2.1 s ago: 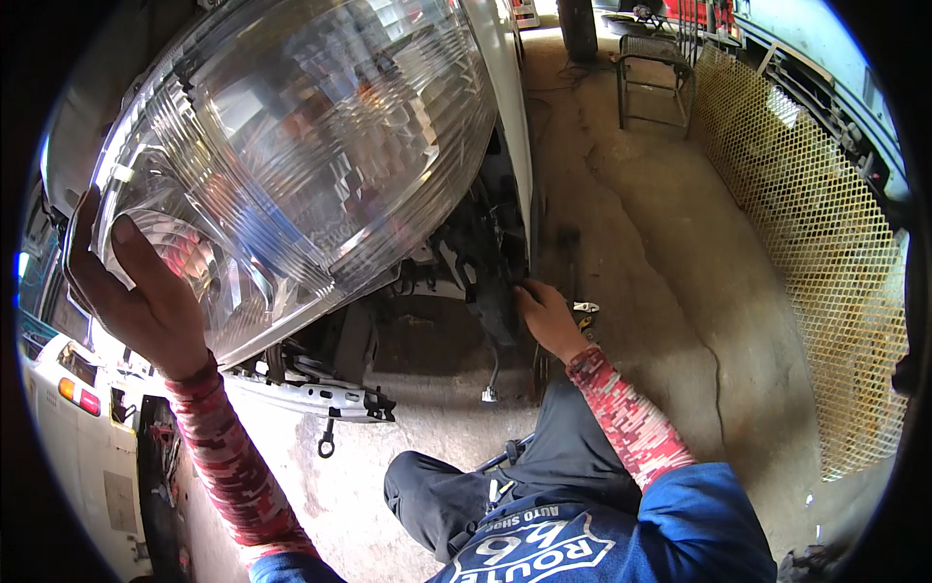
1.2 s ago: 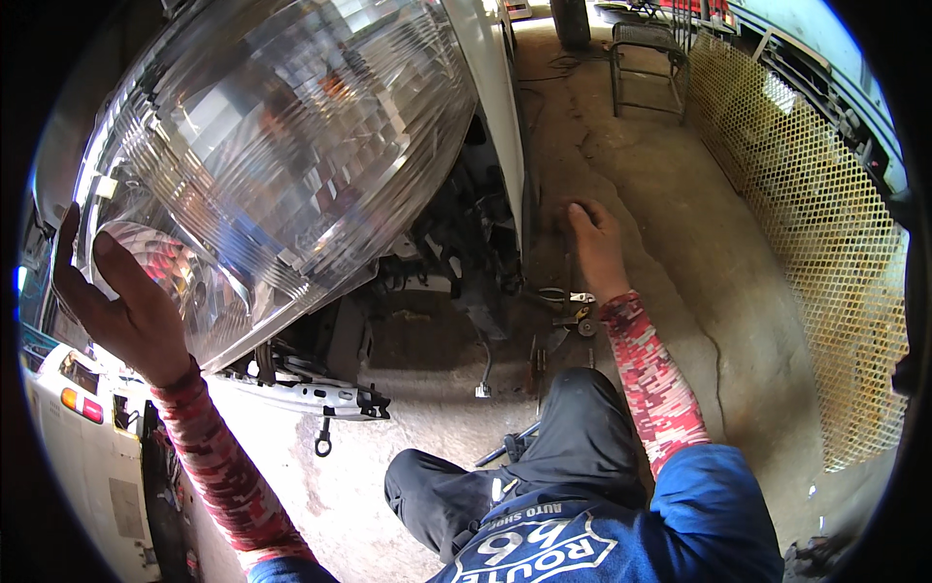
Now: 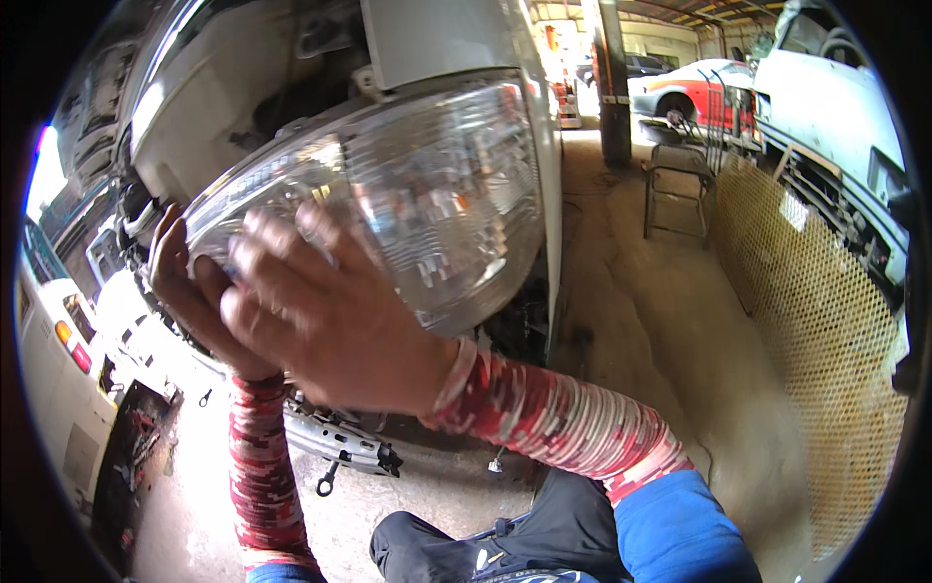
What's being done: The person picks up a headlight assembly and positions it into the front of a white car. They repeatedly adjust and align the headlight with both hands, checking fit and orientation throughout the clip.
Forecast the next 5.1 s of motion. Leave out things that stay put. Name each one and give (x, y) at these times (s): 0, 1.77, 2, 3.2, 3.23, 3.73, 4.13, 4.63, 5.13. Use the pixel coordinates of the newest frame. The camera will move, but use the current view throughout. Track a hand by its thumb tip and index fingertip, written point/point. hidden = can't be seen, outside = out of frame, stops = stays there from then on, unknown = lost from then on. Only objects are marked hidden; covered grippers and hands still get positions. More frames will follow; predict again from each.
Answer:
clear headlight assembly: (386, 211) (359, 247) (351, 240) (371, 237) (368, 232) (369, 240) (365, 240) (345, 243) (334, 227)
left hand: (196, 260)/(178, 218) (240, 341)/(247, 325) (236, 330)/(246, 316) (237, 333)/(248, 322) (236, 332)/(247, 320) (235, 331)/(245, 323) (238, 341)/(240, 328) (232, 342)/(230, 328) (227, 341)/(220, 328)
right hand: (270, 343)/(243, 294) (287, 296)/(242, 247) (272, 325)/(242, 280) (540, 476)/(538, 464) (553, 480)/(552, 469) (597, 504)/(600, 493) stops

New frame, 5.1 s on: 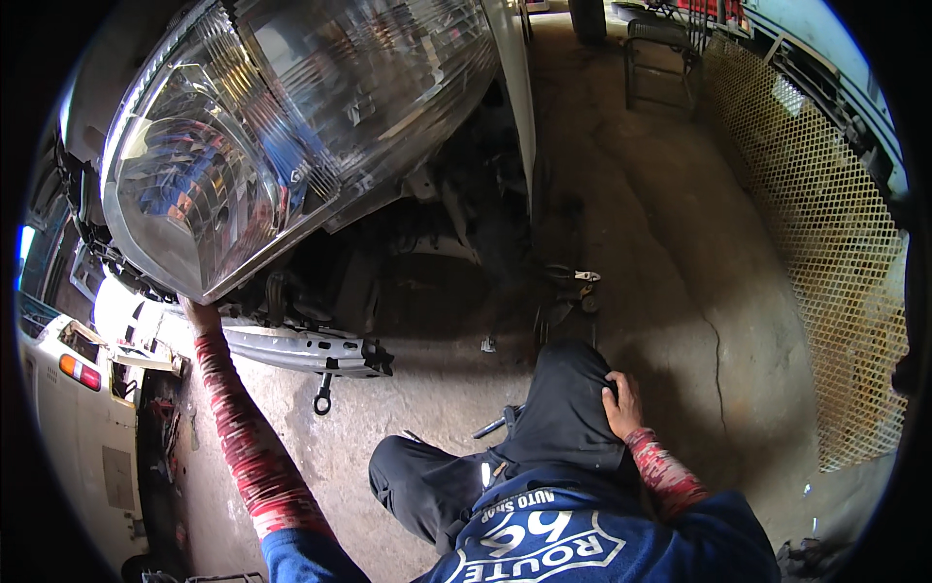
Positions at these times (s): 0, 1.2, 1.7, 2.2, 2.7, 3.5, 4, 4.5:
clear headlight assembly: (284, 134) (318, 116) (315, 107) (314, 107) (315, 111) (314, 118) (314, 118) (303, 122)
left hand: (200, 284)/(191, 273) (214, 274)/(211, 259) (199, 263)/(211, 248) (196, 256)/(212, 243) (200, 262)/(211, 248) (200, 265)/(213, 252) (200, 268)/(216, 257) (214, 275)/(212, 261)

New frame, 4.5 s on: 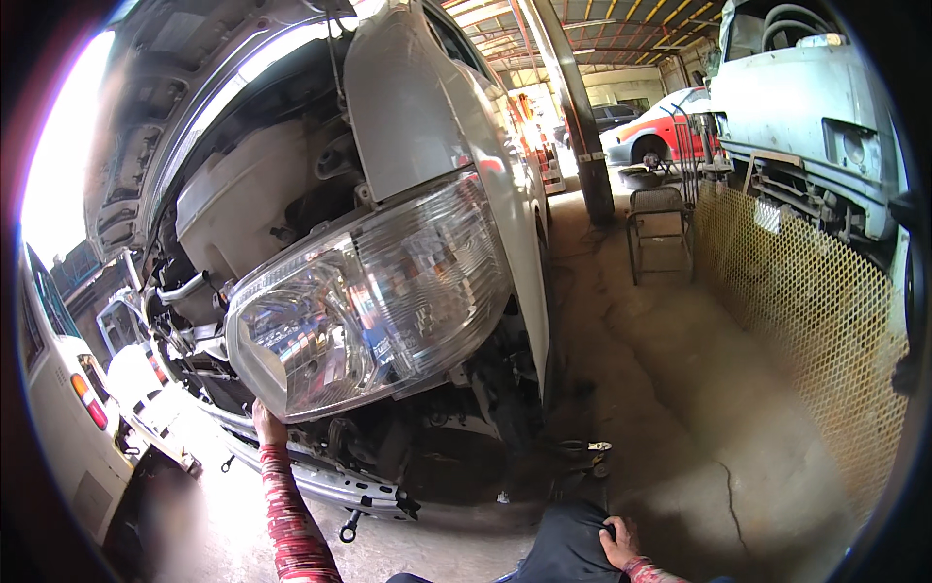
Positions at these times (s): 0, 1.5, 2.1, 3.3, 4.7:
right hand: (600, 534)/(607, 523) (619, 536)/(622, 525) (614, 536)/(620, 526) (616, 535)/(621, 524) (609, 531)/(613, 522)

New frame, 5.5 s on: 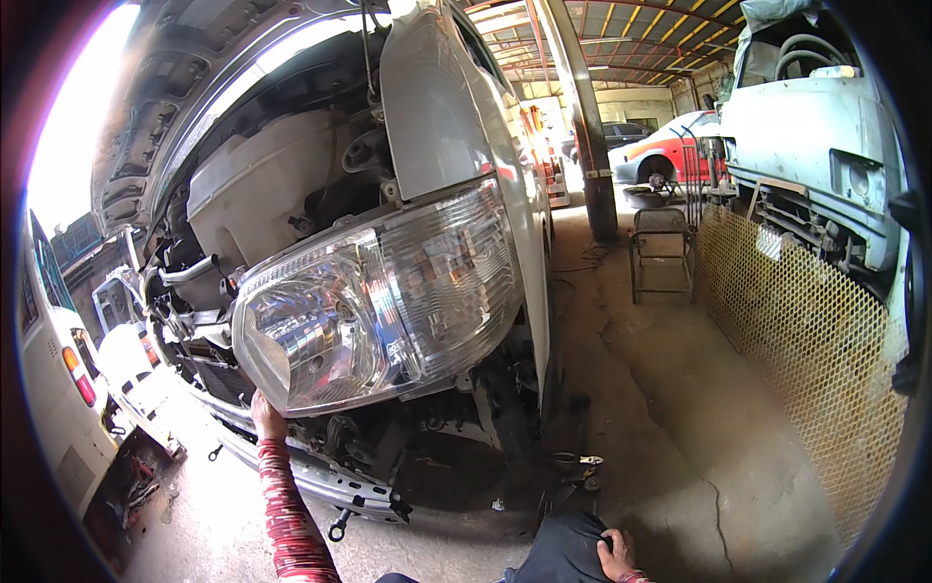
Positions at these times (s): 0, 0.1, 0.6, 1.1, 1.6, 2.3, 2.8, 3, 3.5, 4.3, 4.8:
left hand: (276, 397)/(273, 382) (276, 398)/(273, 384) (278, 396)/(276, 385) (270, 382)/(281, 378) (270, 379)/(281, 378) (271, 379)/(281, 377) (271, 381)/(281, 380) (269, 383)/(279, 379) (270, 387)/(279, 382) (269, 400)/(269, 387) (258, 398)/(257, 386)

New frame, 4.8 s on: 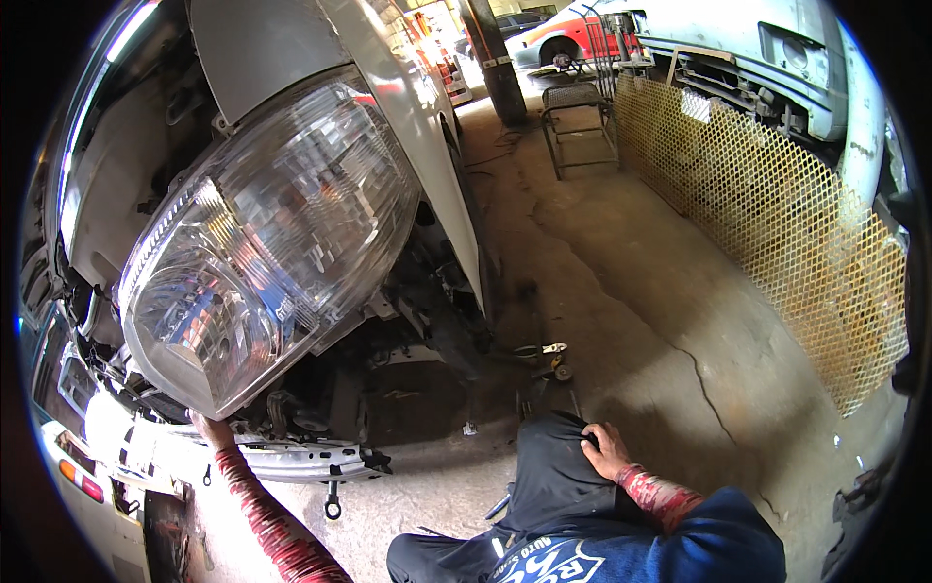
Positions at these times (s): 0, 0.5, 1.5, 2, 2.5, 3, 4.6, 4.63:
clear headlight assembly: (269, 248) (272, 246) (279, 248) (262, 256) (258, 259) (277, 250) (262, 269) (262, 268)
left hand: (208, 405)/(202, 393) (209, 405)/(203, 395) (214, 377)/(215, 367) (199, 375)/(208, 365) (194, 377)/(208, 370) (201, 381)/(211, 373) (207, 406)/(200, 396) (207, 407)/(199, 397)

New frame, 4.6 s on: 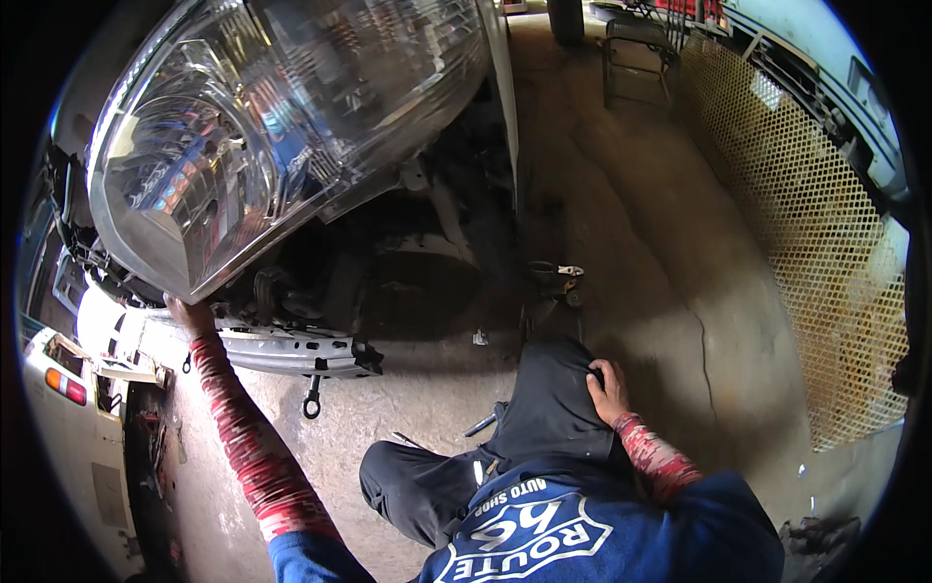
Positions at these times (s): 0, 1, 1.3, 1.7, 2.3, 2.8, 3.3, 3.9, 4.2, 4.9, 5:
clear headlight assembly: (274, 128) (269, 129) (266, 124) (269, 124) (285, 105) (293, 105) (301, 105) stops
left hand: (190, 283)/(183, 272) (183, 281)/(178, 271) (185, 281)/(178, 272) (183, 282)/(176, 272) (192, 282)/(184, 272) (202, 277)/(198, 266) (191, 263)/(200, 252) (181, 257)/(198, 249) stops

